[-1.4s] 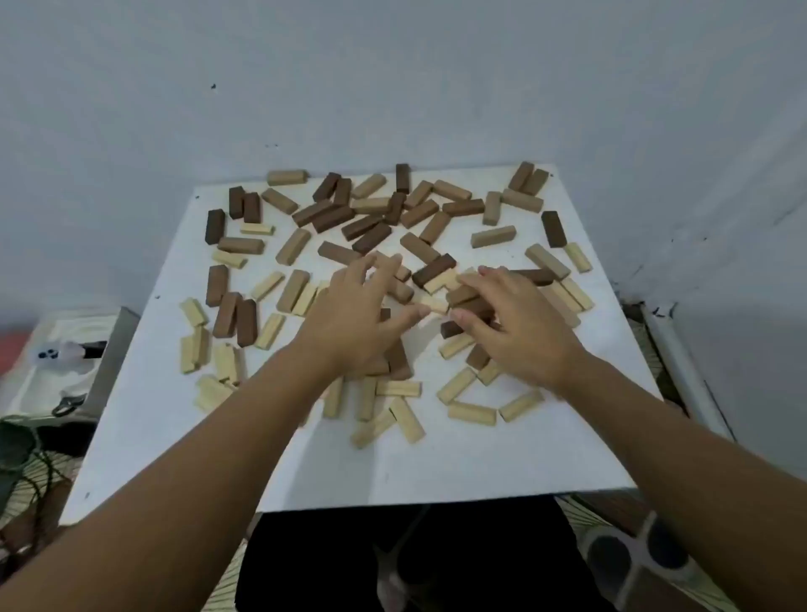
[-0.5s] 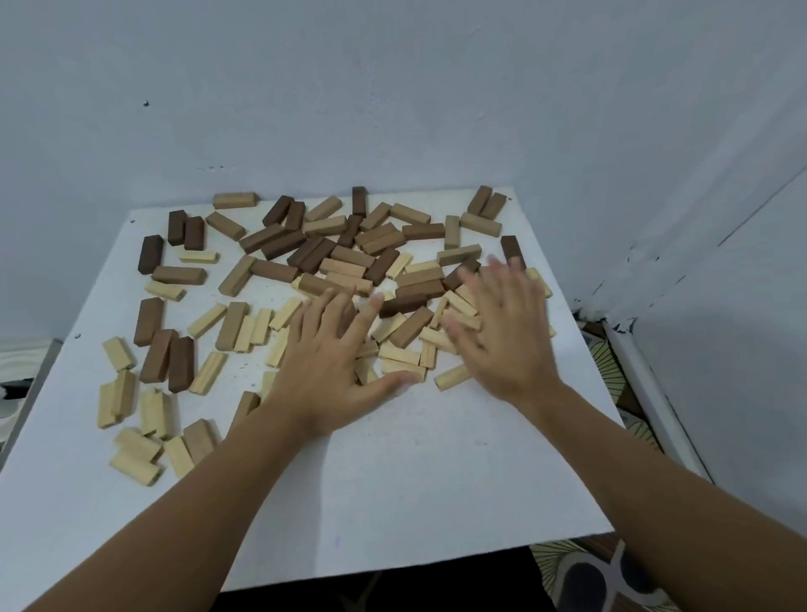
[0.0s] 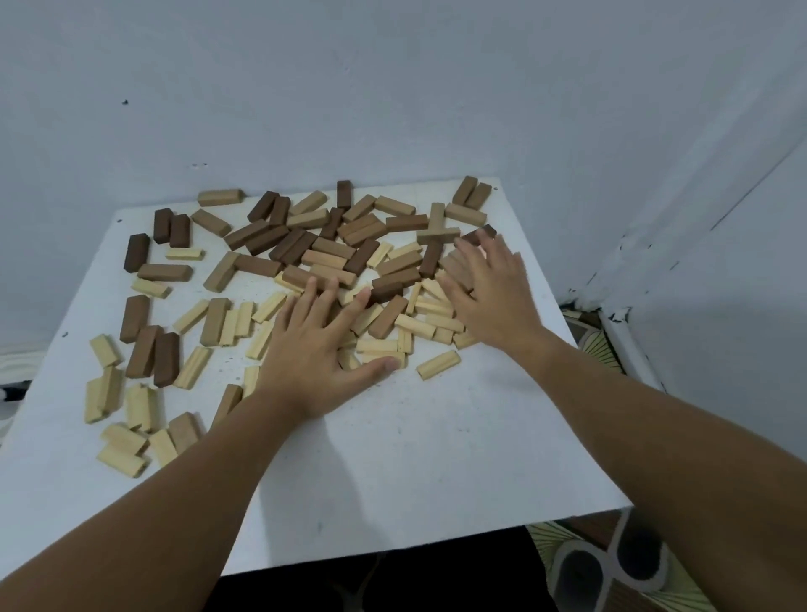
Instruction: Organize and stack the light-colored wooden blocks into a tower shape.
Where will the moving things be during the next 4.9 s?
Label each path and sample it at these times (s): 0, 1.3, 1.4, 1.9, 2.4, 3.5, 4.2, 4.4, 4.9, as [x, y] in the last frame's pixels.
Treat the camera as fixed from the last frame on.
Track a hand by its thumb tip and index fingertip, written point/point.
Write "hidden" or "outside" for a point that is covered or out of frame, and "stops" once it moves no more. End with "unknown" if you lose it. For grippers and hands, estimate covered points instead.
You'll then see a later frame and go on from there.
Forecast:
pile of light and dark wooden blocks: [328, 290] [316, 286] [315, 285] [292, 286] [288, 290] [297, 276] [324, 262] [324, 260] [323, 255]
left hand: [394, 358]/[367, 284] [396, 361]/[365, 283] [390, 343]/[361, 276] [328, 354]/[308, 300] [186, 362]/[129, 343] [144, 254]/[129, 258] [236, 208]/[223, 213] [224, 207]/[222, 198] [235, 337]/[202, 303]
right hand: [447, 273]/[460, 241] [425, 323]/[434, 266] [417, 306]/[426, 255] [353, 373]/[355, 313] [298, 401]/[309, 329] [260, 376]/[274, 314] [268, 345]/[291, 294] [267, 344]/[291, 293] [280, 335]/[291, 318]

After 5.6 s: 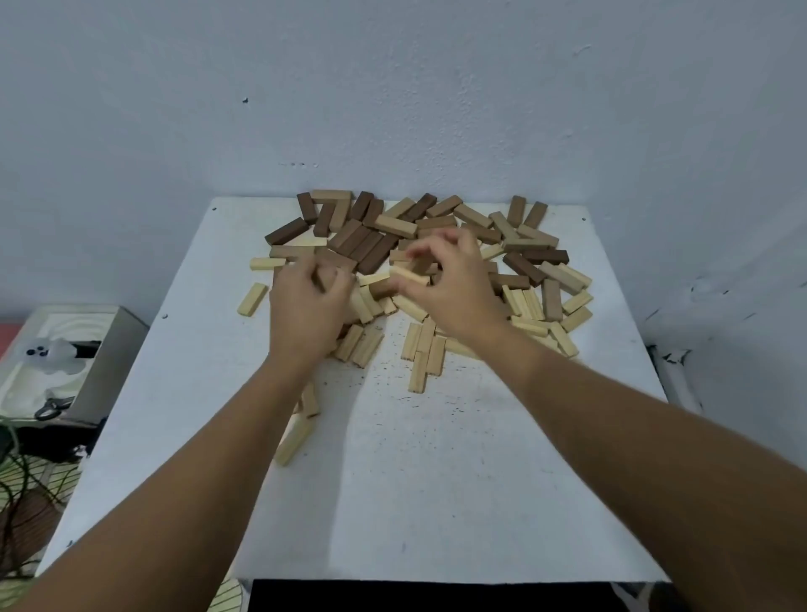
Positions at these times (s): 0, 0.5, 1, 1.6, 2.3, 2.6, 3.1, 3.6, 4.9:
left hand: [343, 269]/[333, 288] [376, 362]/[342, 302] [343, 376]/[349, 357] [420, 333]/[391, 269] [405, 355]/[377, 296] [390, 356]/[371, 314] [382, 359]/[364, 309] [383, 357]/[371, 316] [406, 339]/[403, 306]
right hand: [389, 281]/[406, 255] [425, 377]/[444, 313] [426, 359]/[436, 326] [429, 361]/[440, 319] [418, 243]/[434, 223] [444, 328]/[459, 283] [464, 337]/[458, 317] stops

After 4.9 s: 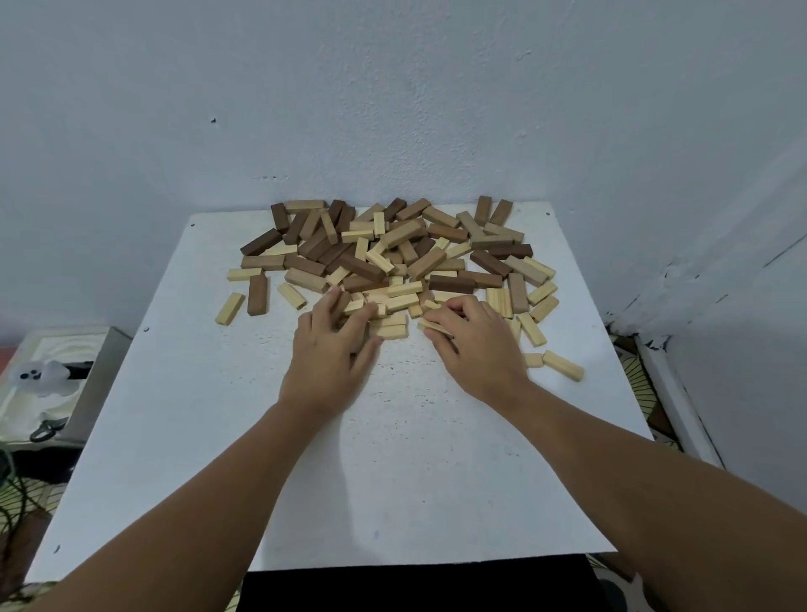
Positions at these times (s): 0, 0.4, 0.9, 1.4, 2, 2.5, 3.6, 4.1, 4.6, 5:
left hand: [376, 338]/[373, 306] [375, 339]/[375, 306] [349, 263]/[323, 229] [272, 301]/[230, 300] [291, 313]/[291, 291] [295, 311]/[301, 294] [351, 340]/[351, 311] [346, 336]/[348, 316] [326, 226]/[323, 232] [375, 345]/[362, 291]
right hand: [434, 327]/[429, 317] [406, 246]/[403, 218] [428, 335]/[433, 293] [430, 330]/[449, 280] [434, 294]/[421, 271] [454, 298]/[466, 255] [437, 332]/[440, 318] [400, 255]/[397, 232] [440, 340]/[440, 304] [450, 336]/[450, 328]

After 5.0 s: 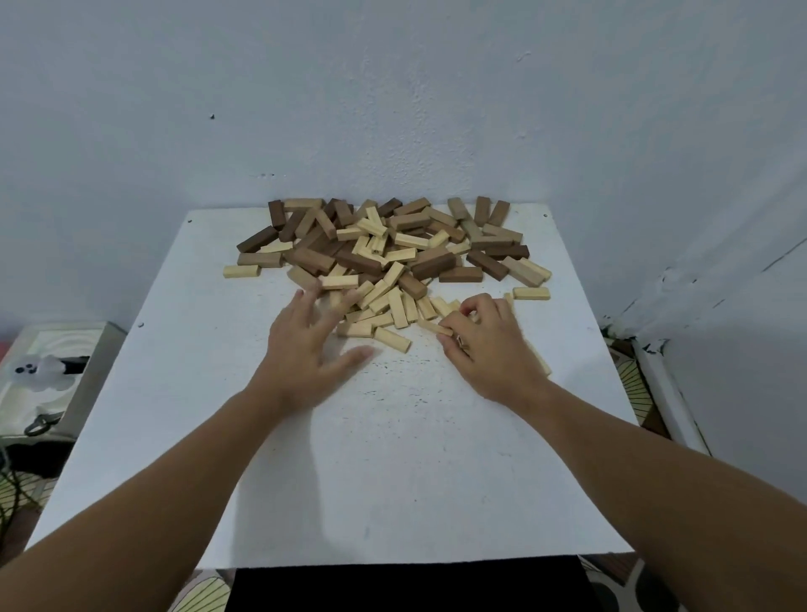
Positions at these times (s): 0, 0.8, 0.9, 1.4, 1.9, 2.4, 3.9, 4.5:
set of three light wooden blocks: hidden hidden hidden hidden hidden hidden [393, 359] [409, 371]
left hand: [369, 344]/[357, 289] [352, 337]/[344, 318] [353, 336]/[346, 318] [315, 256]/[308, 245] [311, 274]/[286, 250] [317, 271]/[286, 247] [401, 376]/[381, 329] [407, 392]/[401, 344]
right hand: [446, 336]/[446, 328] [424, 278]/[437, 248] [443, 312]/[454, 279] [469, 321]/[458, 306] [443, 254]/[438, 217] [485, 281]/[502, 255] [422, 360]/[414, 336] [420, 383]/[422, 339]

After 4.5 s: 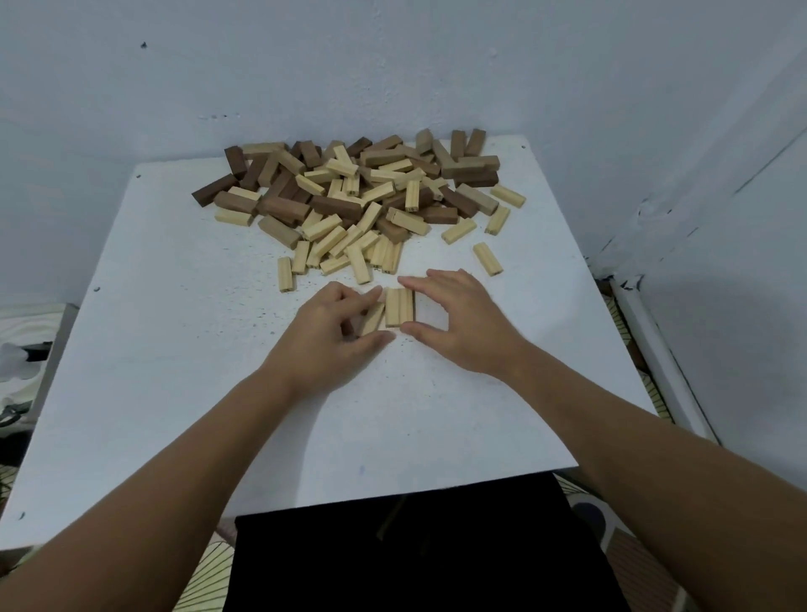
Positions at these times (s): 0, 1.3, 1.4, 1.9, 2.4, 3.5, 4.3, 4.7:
set of three light wooden blocks: [391, 309] [401, 355] [403, 355] [400, 357] [400, 355] [385, 382] stops
left hand: [391, 329]/[381, 283] [396, 385]/[389, 332] [395, 383]/[390, 332] [395, 386]/[396, 336] [394, 387]/[395, 335] [379, 412]/[380, 356] [373, 412]/[372, 336] [306, 307]/[283, 275]
right hand: [404, 321]/[402, 277] [408, 382]/[401, 322] [414, 379]/[400, 326] [407, 377]/[398, 329] [405, 376]/[398, 328] [392, 403]/[384, 348] [388, 379]/[390, 341] [389, 300]/[377, 254]

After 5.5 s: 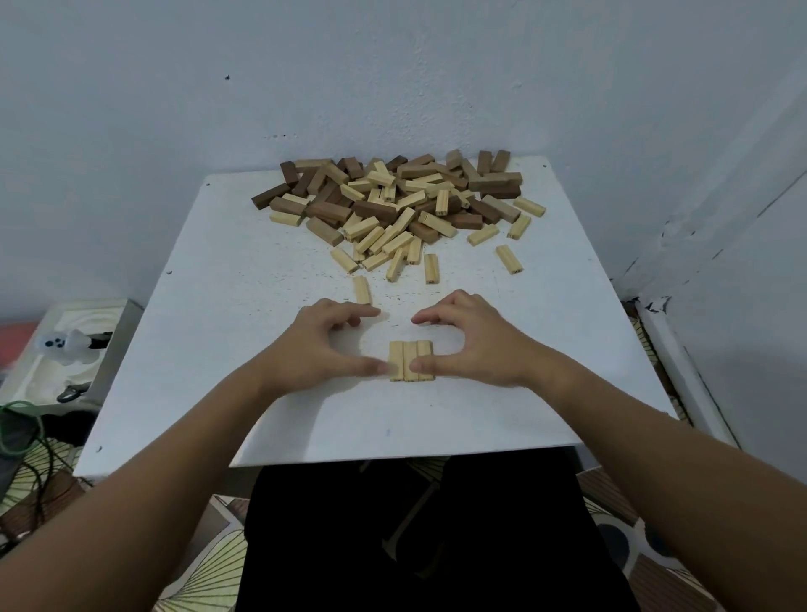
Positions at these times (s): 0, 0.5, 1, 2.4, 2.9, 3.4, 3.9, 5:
set of three light wooden blocks: [411, 360] [403, 360] [285, 350] [277, 350] stops
set of three light wooden blocks: hidden hidden hidden hidden [399, 282] [460, 323] [461, 326] [450, 326]
left hand: [388, 366]/[382, 315] [398, 383]/[401, 341] [276, 372]/[283, 332] [289, 288]/[296, 268] [387, 304]/[399, 279] [448, 337]/[461, 331] [448, 345]/[449, 307] [439, 343]/[428, 291]
right hand: [412, 362]/[411, 318] [406, 378]/[402, 334] [285, 367]/[288, 324] [387, 278]/[376, 258] [429, 310]/[419, 273] [472, 344]/[462, 300] [466, 340]/[475, 287] [472, 341]/[471, 321]

